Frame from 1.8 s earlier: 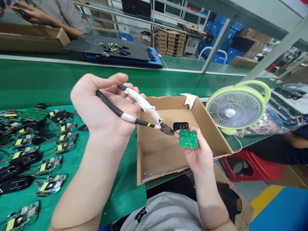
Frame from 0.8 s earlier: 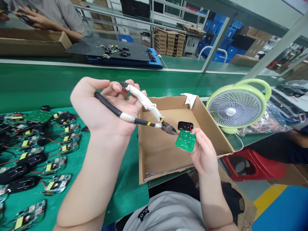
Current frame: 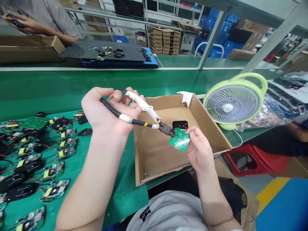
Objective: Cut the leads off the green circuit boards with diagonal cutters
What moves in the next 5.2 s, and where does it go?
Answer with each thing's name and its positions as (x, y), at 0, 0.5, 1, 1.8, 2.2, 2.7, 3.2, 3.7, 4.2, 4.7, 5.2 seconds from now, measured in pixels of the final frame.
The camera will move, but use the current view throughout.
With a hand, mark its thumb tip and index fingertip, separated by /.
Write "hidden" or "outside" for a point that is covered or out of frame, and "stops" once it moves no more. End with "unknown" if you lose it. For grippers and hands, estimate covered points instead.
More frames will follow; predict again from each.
diagonal cutters with white-taped black handles: (142, 116) (143, 116) (142, 115) (140, 117) (140, 116) (140, 113) (141, 114) (143, 114) (145, 113) (147, 114) (149, 116)
left hand: (113, 92)/(109, 100) (115, 91)/(112, 99) (114, 88)/(111, 97) (113, 91)/(106, 100) (114, 88)/(108, 99) (111, 88)/(104, 101) (113, 89)/(109, 97) (116, 89)/(111, 99) (119, 91)/(120, 90) (123, 93)/(123, 93) (127, 93)/(126, 95)

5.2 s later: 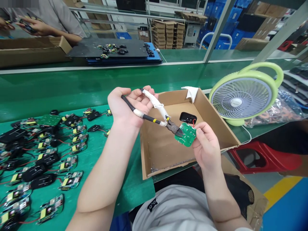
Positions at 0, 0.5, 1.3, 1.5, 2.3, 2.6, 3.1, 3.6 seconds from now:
green circuit board with wired black plug: (186, 135) (185, 135) (184, 136) (183, 137) (185, 137) (182, 135) (174, 132) (172, 143)
left hand: (131, 89)/(130, 91) (133, 89)/(131, 92) (130, 91)/(124, 99) (129, 89)/(123, 95) (127, 89)/(122, 98) (123, 89)/(118, 98) (121, 82)/(123, 100) (142, 82)/(155, 105)
right hand: (196, 127)/(195, 131) (196, 129)/(195, 131) (195, 129)/(193, 133) (193, 133)/(193, 135) (195, 132)/(195, 134) (191, 130)/(191, 132) (176, 128)/(177, 106) (140, 95)/(145, 92)

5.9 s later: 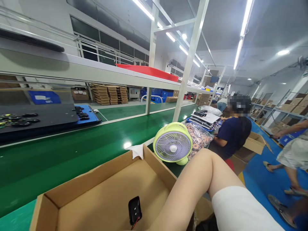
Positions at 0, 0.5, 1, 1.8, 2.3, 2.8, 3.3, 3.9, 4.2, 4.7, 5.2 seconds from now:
diagonal cutters with white-taped black handles: hidden hidden hidden outside outside outside outside (61, 227) (29, 230) hidden hidden
green circuit board with wired black plug: hidden hidden (122, 220) outside outside outside outside outside (123, 220) (129, 199) (152, 201)

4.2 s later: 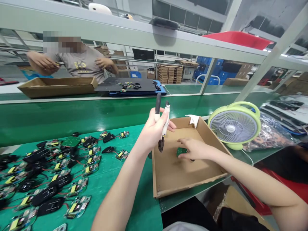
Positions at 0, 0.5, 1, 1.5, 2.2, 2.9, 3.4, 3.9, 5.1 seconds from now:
diagonal cutters with white-taped black handles: (162, 124) (154, 125) (152, 123) (166, 129) (179, 136) (179, 137) (180, 138) (180, 137) (170, 129)
green circuit board with wired black plug: (181, 152) (197, 137) (210, 147) (196, 150) (189, 151) (194, 154) (195, 157) (195, 156) (192, 156)
left hand: (169, 109)/(168, 114) (159, 106)/(159, 127) (161, 107)/(172, 115) unknown
right hand: (179, 156)/(178, 145) (193, 144)/(192, 132) (215, 146)/(206, 142) (190, 156)/(198, 141) (187, 159)/(201, 145) (200, 160)/(203, 147) (201, 164)/(203, 149) (202, 164)/(203, 149) (196, 161)/(197, 148)

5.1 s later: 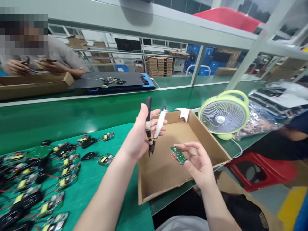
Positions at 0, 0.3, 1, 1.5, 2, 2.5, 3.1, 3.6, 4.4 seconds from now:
diagonal cutters with white-taped black handles: (154, 127) (155, 128) (154, 134) (151, 132) (150, 133) (138, 131) (147, 134) (148, 135) (150, 136)
green circuit board with wired black plug: (179, 155) (177, 155) (173, 154) (174, 155) (175, 160) (172, 162) (169, 165) stops
left hand: (148, 100)/(161, 111) (151, 107)/(161, 112) (154, 112)/(162, 114) (147, 102)/(160, 113) (124, 101)/(159, 107) (101, 108)/(134, 105) (121, 108)/(151, 110) (124, 107)/(152, 110) (127, 108)/(152, 111)
right hand: (184, 161)/(185, 146) (180, 163)/(182, 147) (177, 161)/(179, 146) (177, 161)/(179, 147) (181, 166)/(181, 149) (177, 169)/(179, 150) (173, 173)/(176, 153) (172, 174)/(173, 155) (172, 175)/(173, 156)

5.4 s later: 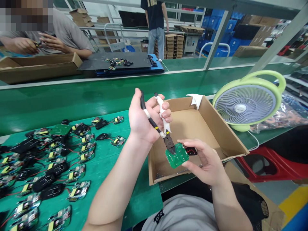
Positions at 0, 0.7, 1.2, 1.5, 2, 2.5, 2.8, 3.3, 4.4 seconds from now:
diagonal cutters with white-taped black handles: (160, 123) (155, 120) (156, 121) (157, 121) (159, 122) stops
left hand: (137, 89)/(160, 97) (130, 90)/(153, 93) (128, 94)/(149, 93) (130, 92)/(146, 101) (132, 93)/(155, 97) (137, 93)/(155, 103) (138, 94)/(151, 108) (136, 94)/(145, 115) (140, 92)/(151, 112)

